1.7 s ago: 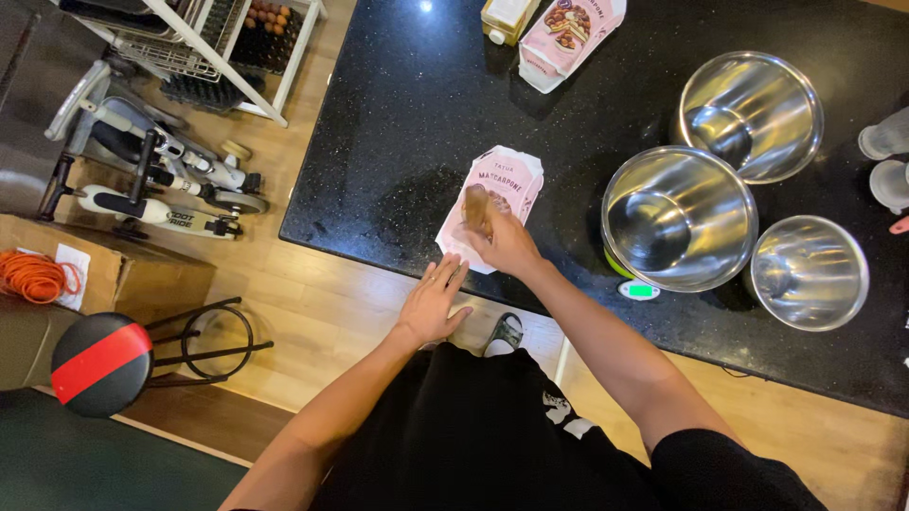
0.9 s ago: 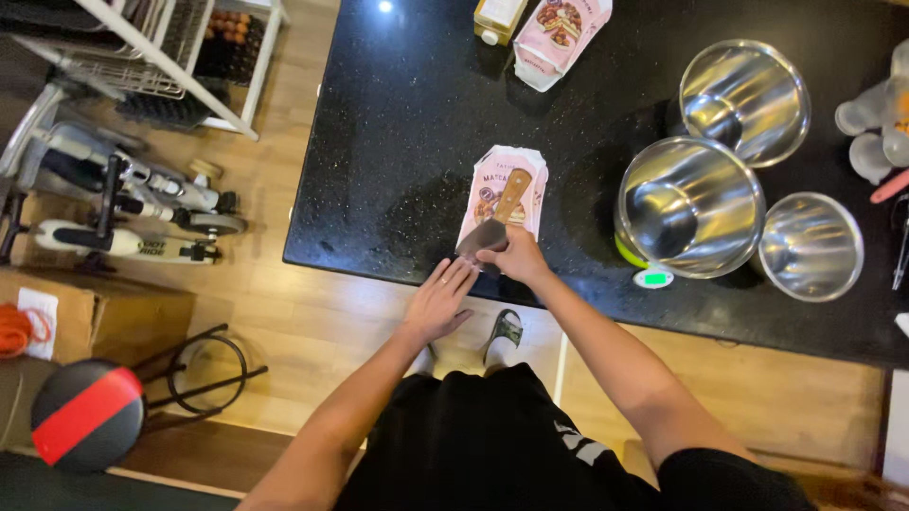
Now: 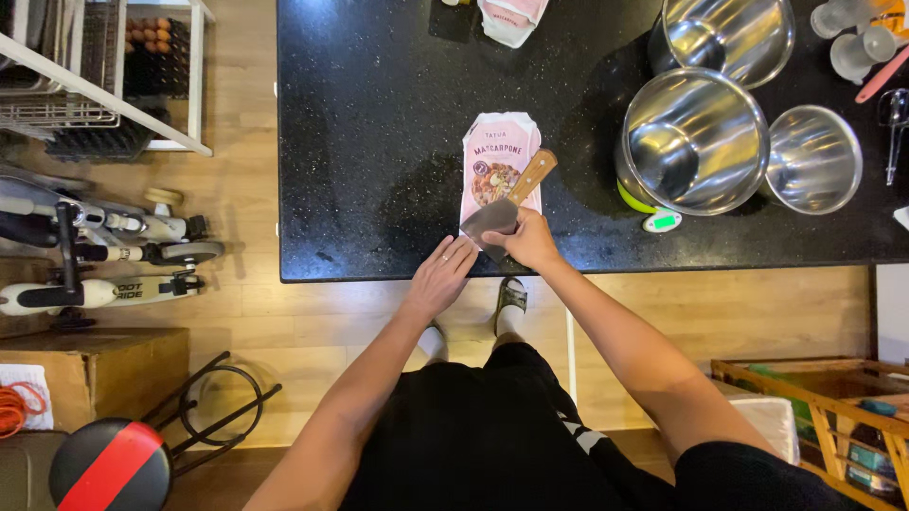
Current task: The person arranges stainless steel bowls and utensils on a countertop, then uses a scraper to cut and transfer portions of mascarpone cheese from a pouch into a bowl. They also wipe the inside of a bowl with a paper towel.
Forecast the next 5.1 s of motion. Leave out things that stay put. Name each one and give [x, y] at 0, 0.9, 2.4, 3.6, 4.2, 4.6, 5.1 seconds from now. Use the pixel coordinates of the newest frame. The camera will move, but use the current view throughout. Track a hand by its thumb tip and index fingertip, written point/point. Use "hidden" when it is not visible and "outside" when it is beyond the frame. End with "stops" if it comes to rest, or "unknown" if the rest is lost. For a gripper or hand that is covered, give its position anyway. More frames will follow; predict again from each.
flattened pink mascarpone pouch: [500, 182] [497, 181] [511, 207] stops
wooden-handled metal scraper: [510, 203] [508, 192] [514, 183] [515, 191] [534, 176] [516, 178] [521, 164]
left hand: [466, 280]/[476, 250] [483, 270]/[492, 244] [462, 289]/[462, 249] [476, 298]/[492, 253] [479, 304]/[488, 254] [462, 288]/[488, 236] [450, 286]/[487, 233]
right hand: [487, 237]/[492, 225] [503, 228]/[509, 216] [489, 219]/[496, 207] [499, 229]/[505, 215] [522, 213]/[528, 204] [501, 217]/[515, 211] [501, 194]/[511, 193]

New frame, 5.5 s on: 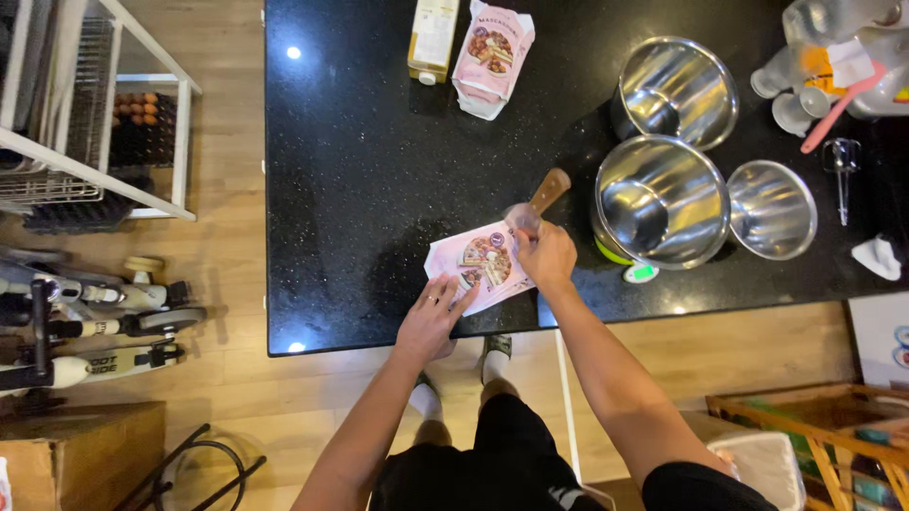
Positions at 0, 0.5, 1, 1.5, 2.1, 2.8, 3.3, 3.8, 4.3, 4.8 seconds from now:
wooden-handled metal scraper: [535, 206] [522, 219] [534, 224] [486, 219] [479, 226] [488, 235] [508, 234] [528, 233] [532, 248] [536, 271]
left hand: [445, 339]/[476, 286] [450, 335]/[477, 288] [452, 337]/[464, 283] [460, 337]/[445, 286] [450, 341]/[439, 287] [450, 338]/[436, 290] [449, 336]/[434, 290] [502, 357]/[488, 295] [510, 361]/[506, 294] [524, 370]/[516, 302]
right hand: [516, 230]/[525, 229] [505, 258]/[515, 251] [517, 255]/[533, 249] [474, 240]/[484, 245] [464, 246]/[471, 250] [466, 258]/[473, 265] [487, 261]/[490, 245] [502, 261]/[509, 248] [519, 276]/[530, 269] [528, 303]/[529, 293]

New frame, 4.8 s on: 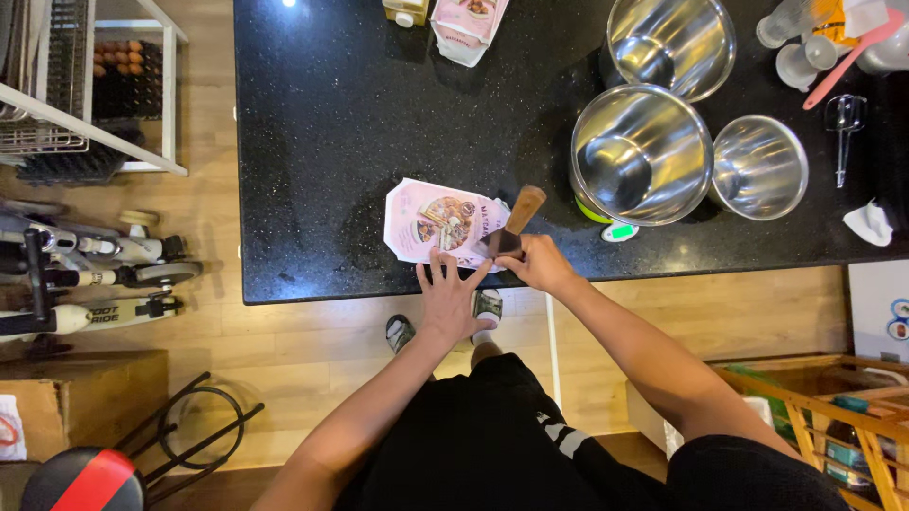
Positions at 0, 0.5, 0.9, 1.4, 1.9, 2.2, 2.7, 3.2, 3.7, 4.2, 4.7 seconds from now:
flattened pink mascarpone pouch: [447, 224] [448, 224] [446, 224] [447, 227] [456, 227] [449, 224] [450, 231] [450, 229] [449, 230] [397, 239] [459, 258]
wooden-handled metal scraper: [510, 230] [505, 256] [497, 242] [480, 250] [481, 228] [493, 205] [477, 199] [468, 194] [546, 265] [505, 239] hidden
left hand: [490, 330]/[486, 261] [487, 327]/[483, 260] [485, 328]/[482, 260] [481, 326]/[480, 261] [483, 325]/[485, 261] [481, 325]/[486, 255] [480, 328]/[483, 259] [483, 318]/[479, 256] [474, 237]/[463, 190] [404, 210]/[389, 202] [475, 233]/[467, 217]
right hand: [500, 263]/[501, 253] [502, 264]/[499, 252] [486, 255]/[488, 251] [480, 254]/[471, 240] [480, 257]/[487, 248] [487, 222]/[489, 220] [480, 219]/[482, 212] [473, 213]/[471, 207] [553, 274]/[554, 265] [526, 230]/[522, 221] [525, 186]/[519, 175]

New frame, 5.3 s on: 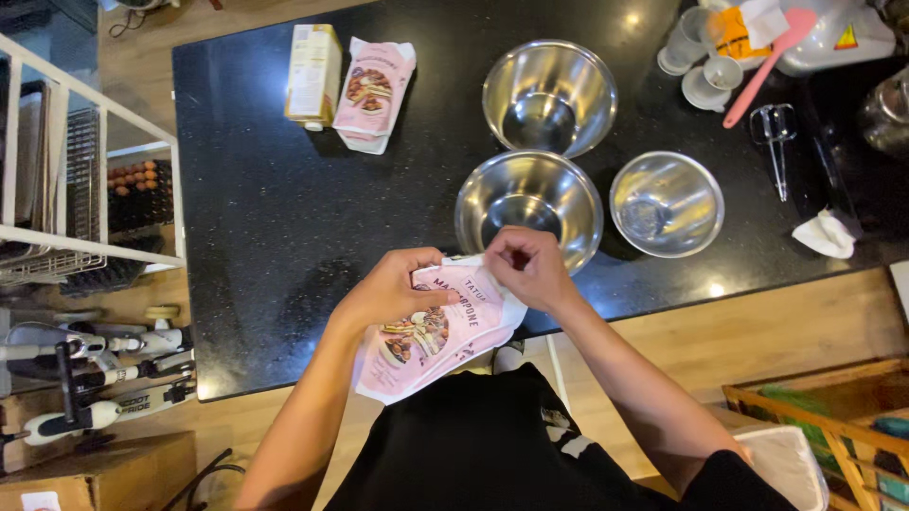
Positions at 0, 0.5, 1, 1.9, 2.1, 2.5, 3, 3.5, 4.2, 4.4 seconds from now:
flattened pink mascarpone pouch: [433, 326] [473, 314] [499, 303] [599, 278] [599, 274] [616, 272] [624, 276] [625, 284] stops
left hand: [455, 300]/[450, 285] [495, 286]/[490, 272] [516, 280]/[516, 273] [575, 233]/[604, 240] [575, 225]/[608, 241] [585, 220]/[611, 234] [576, 222]/[603, 228] [592, 228]/[604, 252] [570, 223]/[600, 230] [566, 224]/[594, 224]
right hand: [487, 258]/[493, 264] [522, 239]/[518, 251] [539, 278]/[534, 270] [580, 214]/[594, 251] [581, 210]/[585, 243] [577, 203]/[599, 228] [579, 201]/[596, 218] [576, 209]/[586, 228] [566, 213]/[589, 231] [562, 218]/[586, 231]

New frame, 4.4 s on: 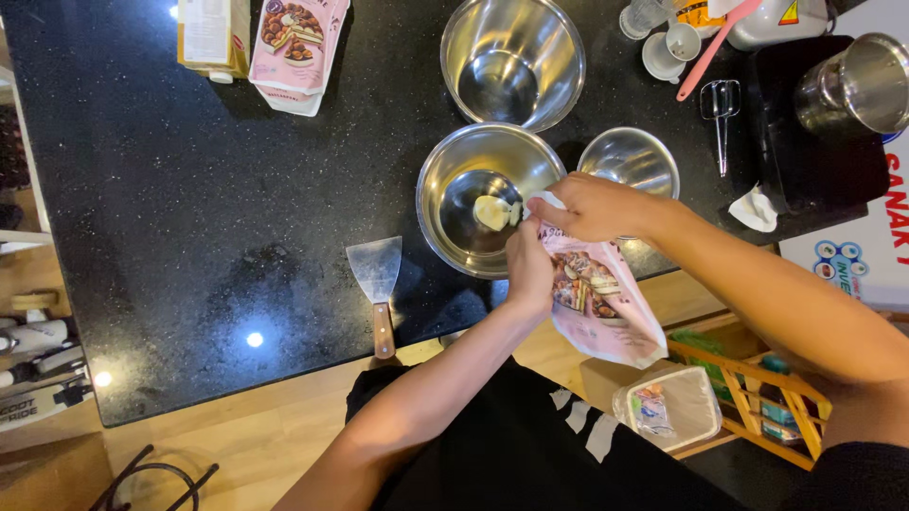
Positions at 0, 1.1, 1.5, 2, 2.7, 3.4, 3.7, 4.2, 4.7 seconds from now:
flattened pink mascarpone pouch: [594, 284] [604, 264] [597, 268] [523, 274] [251, 297] [262, 287] [243, 291] stops
wooden-handled metal scraper: [378, 290] [378, 290] [378, 290] [378, 290] [384, 281] [305, 283] [233, 290] [283, 268] [238, 293]
left hand: [532, 213]/[561, 214] [531, 213]/[568, 208] [550, 215]/[564, 210] [524, 258]/[517, 242] [254, 306]/[252, 279] [251, 286]/[241, 266] [257, 326]/[230, 300] [258, 325]/[233, 301] [248, 327]/[228, 327]
right hand: [531, 209]/[554, 222] [533, 196]/[567, 202] [536, 197]/[545, 204] [555, 207]/[558, 215] [373, 306]/[403, 279] [359, 306]/[362, 262] [292, 292]/[267, 265] [347, 263]/[327, 247] [300, 282]/[268, 278]

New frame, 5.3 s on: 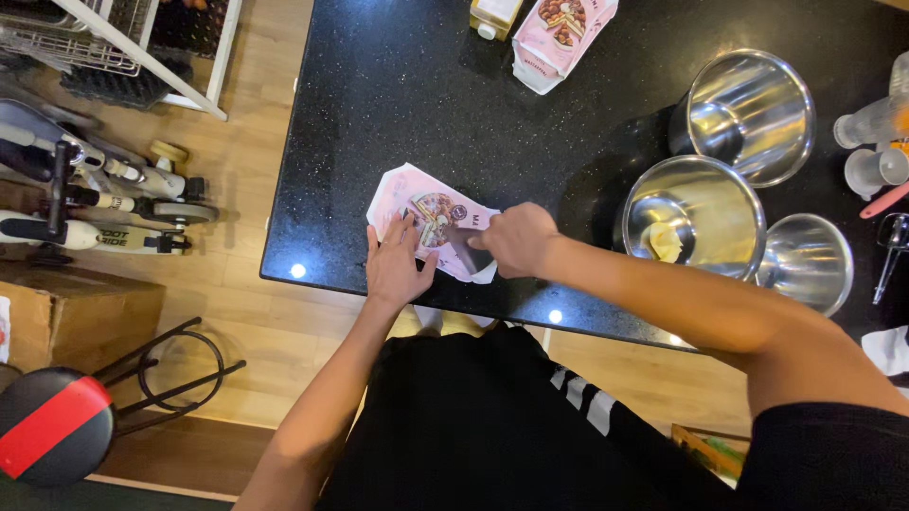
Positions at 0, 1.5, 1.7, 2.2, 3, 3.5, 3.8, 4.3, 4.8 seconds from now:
flattened pink mascarpone pouch: [433, 223] [429, 224] [429, 223] [432, 231] [527, 280] [688, 331] [720, 324] [744, 327] [759, 317]
wooden-handled metal scraper: [473, 248] [500, 222] [466, 220] [556, 240] [603, 249] stops
left hand: [434, 255]/[415, 236] [439, 260]/[416, 241] [442, 255]/[419, 231] [468, 242]/[475, 198] [554, 259]/[545, 247] [741, 276]/[733, 272] [729, 258]/[734, 268] [722, 245]/[739, 255] [732, 242]/[777, 250]
right hand: [505, 258]/[476, 245] [516, 239]/[510, 219] [495, 230]/[489, 221] [547, 275]/[581, 241] [583, 265]/[580, 270] [750, 276]/[738, 293] [755, 264]/[744, 270] [763, 251]/[760, 247] [757, 243]/[757, 242]

